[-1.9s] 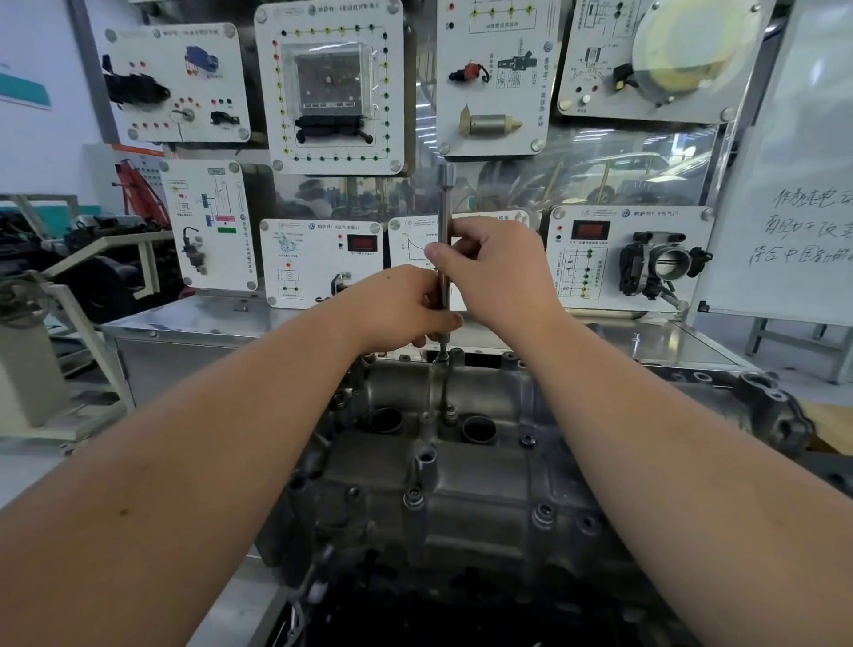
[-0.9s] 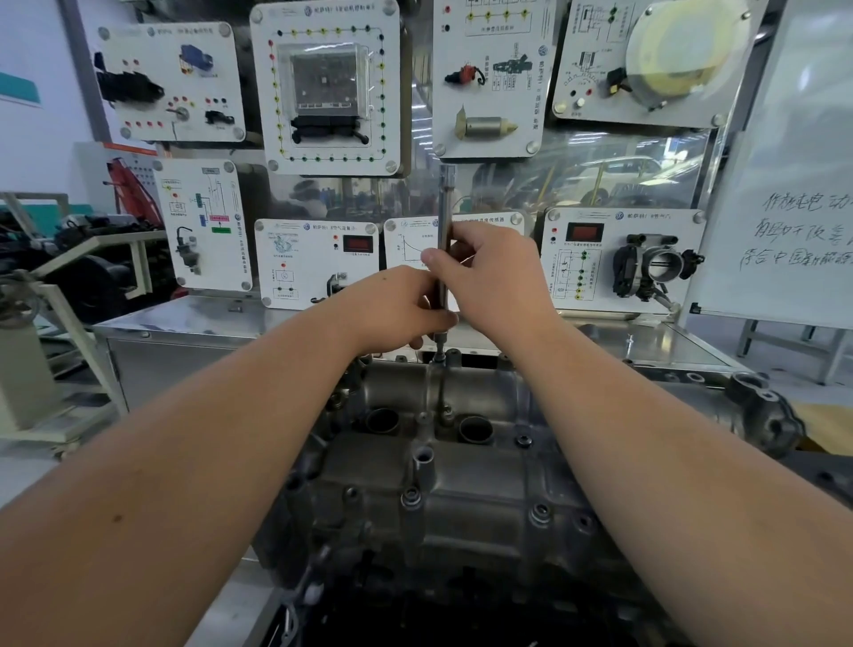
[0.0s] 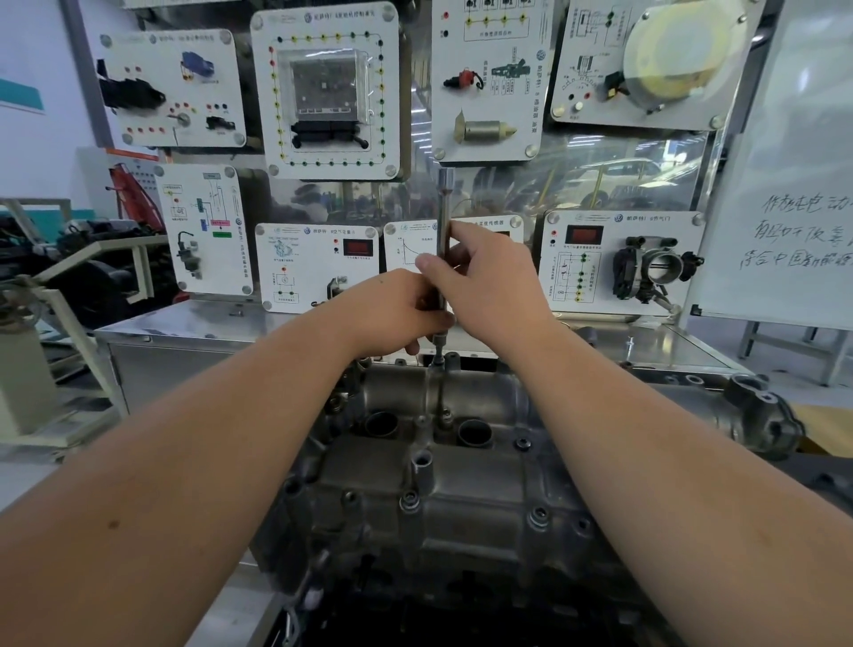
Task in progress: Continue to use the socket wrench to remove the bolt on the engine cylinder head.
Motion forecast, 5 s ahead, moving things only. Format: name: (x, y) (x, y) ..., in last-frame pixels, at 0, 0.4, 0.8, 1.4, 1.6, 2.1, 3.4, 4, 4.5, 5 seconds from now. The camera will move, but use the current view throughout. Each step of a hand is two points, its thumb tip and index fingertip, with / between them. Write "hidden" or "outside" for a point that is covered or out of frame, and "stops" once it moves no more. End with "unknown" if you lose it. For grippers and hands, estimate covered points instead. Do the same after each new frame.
right hand: (428, 253)/(435, 260) (431, 249)/(434, 245) (432, 248)/(442, 192) (429, 249)/(436, 225) (433, 248)/(435, 211) (432, 245)/(440, 190) (434, 242)/(451, 175) (425, 244)/(435, 196) (428, 242)/(431, 218) (434, 240)/(439, 193)

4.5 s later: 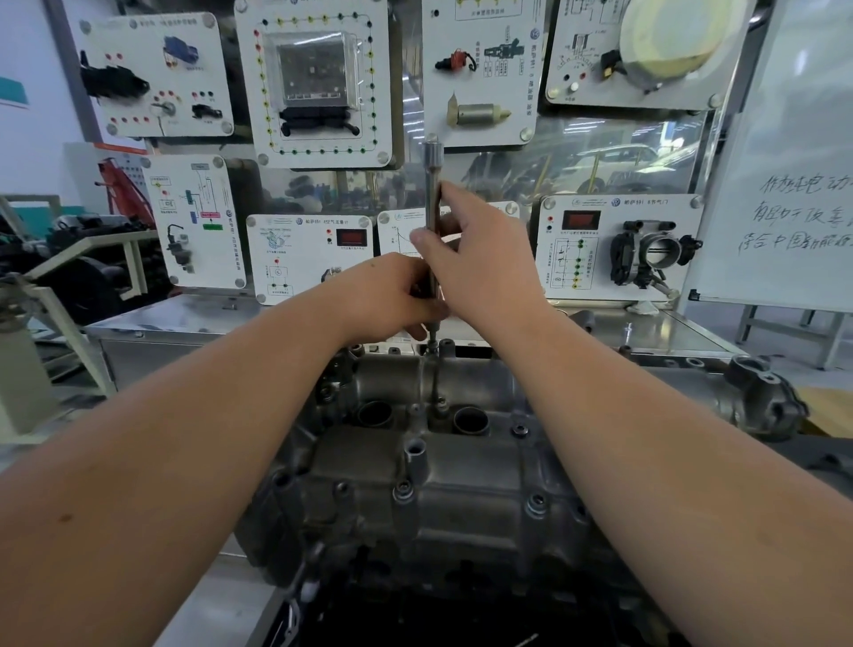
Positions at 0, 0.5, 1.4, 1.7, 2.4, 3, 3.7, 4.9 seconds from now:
right hand: (420, 225)/(422, 200) (426, 223)/(430, 174) (427, 219)/(430, 178) (426, 218)/(432, 200) (431, 220)/(428, 179) (428, 220)/(432, 169) (430, 224)/(425, 175) (431, 228)/(432, 168)

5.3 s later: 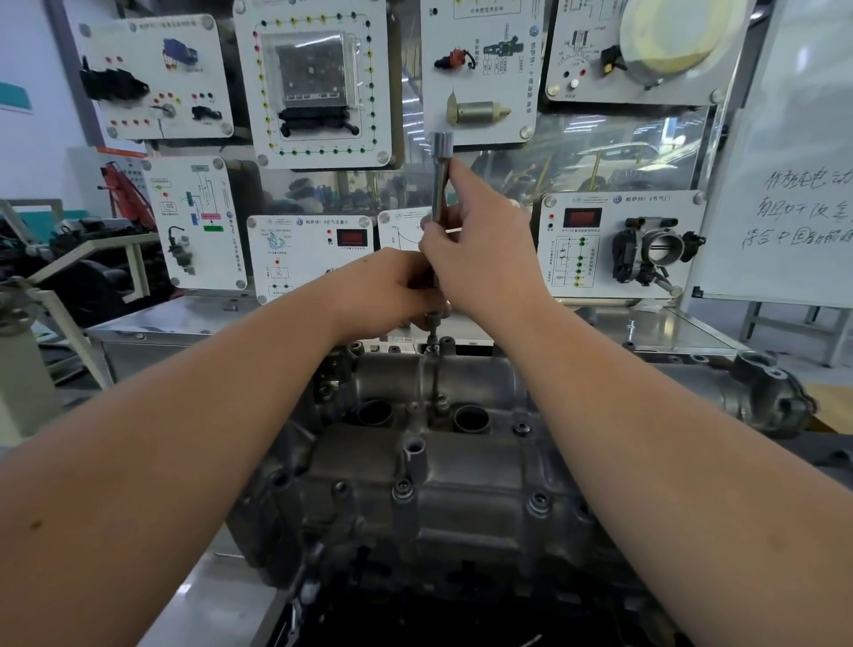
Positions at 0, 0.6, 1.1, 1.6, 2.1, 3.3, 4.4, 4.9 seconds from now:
right hand: (437, 219)/(431, 175) (429, 220)/(435, 164) (419, 224)/(434, 146) (432, 217)/(434, 184) (427, 213)/(429, 188) (424, 214)/(435, 160) (431, 212)/(433, 199) (410, 216)/(423, 174)

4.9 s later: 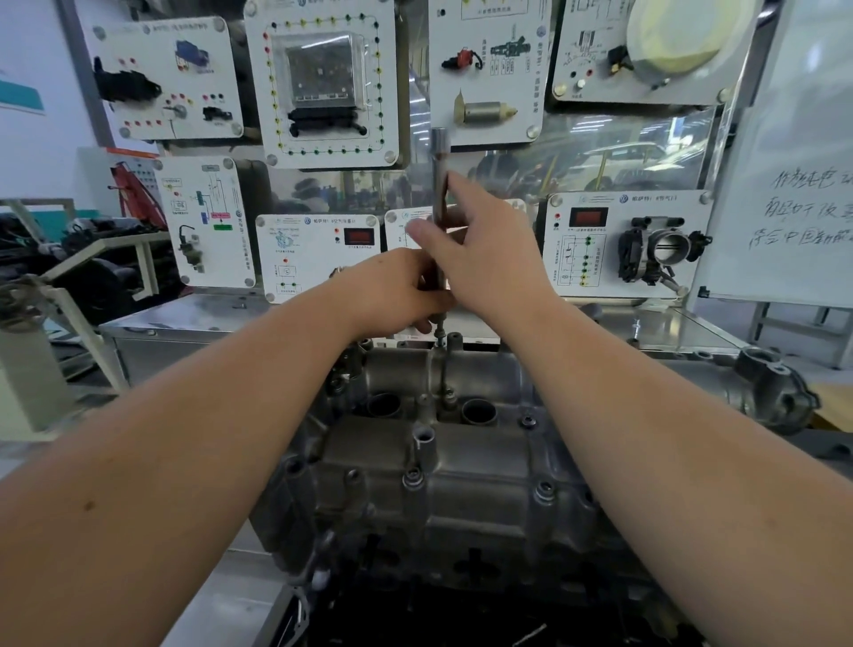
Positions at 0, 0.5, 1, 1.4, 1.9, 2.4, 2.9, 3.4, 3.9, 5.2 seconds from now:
right hand: (420, 213)/(433, 173) (424, 216)/(430, 208) (427, 212)/(434, 202) (424, 212)/(433, 180) (425, 212)/(431, 197) (419, 216)/(427, 174) (429, 208)/(441, 221) (429, 208)/(435, 211) (433, 207)/(439, 209) (431, 208)/(438, 174)

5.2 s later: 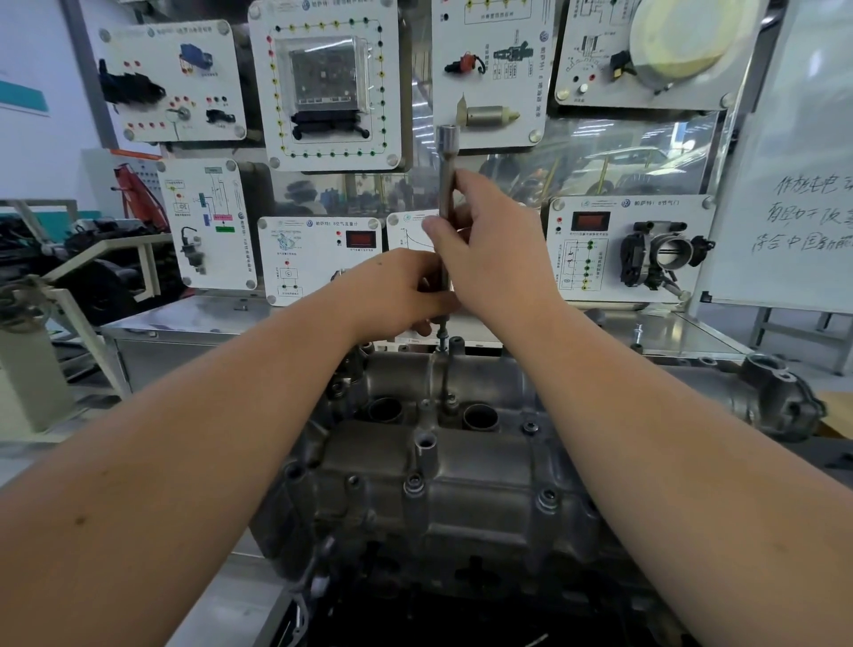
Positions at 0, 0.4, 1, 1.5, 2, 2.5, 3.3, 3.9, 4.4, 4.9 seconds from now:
right hand: (433, 212)/(440, 178) (430, 208)/(440, 193) (446, 204)/(446, 175) (447, 201)/(454, 163) (442, 201)/(449, 162) (430, 210)/(440, 188) (443, 207)/(452, 172) (433, 210)/(437, 195) (438, 207)/(442, 207) (441, 211)/(444, 208)

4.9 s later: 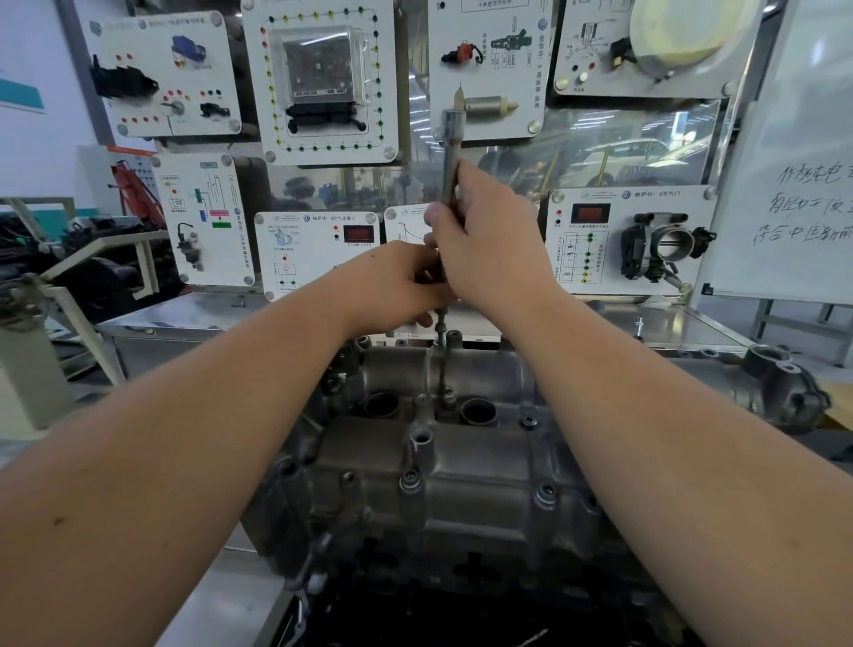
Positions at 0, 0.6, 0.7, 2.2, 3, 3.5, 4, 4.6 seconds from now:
right hand: (436, 202)/(440, 199) (436, 202)/(462, 129) (421, 201)/(439, 150) (434, 200)/(440, 195) (427, 203)/(432, 178) (429, 199)/(434, 187) (435, 202)/(436, 196) (440, 204)/(458, 139)

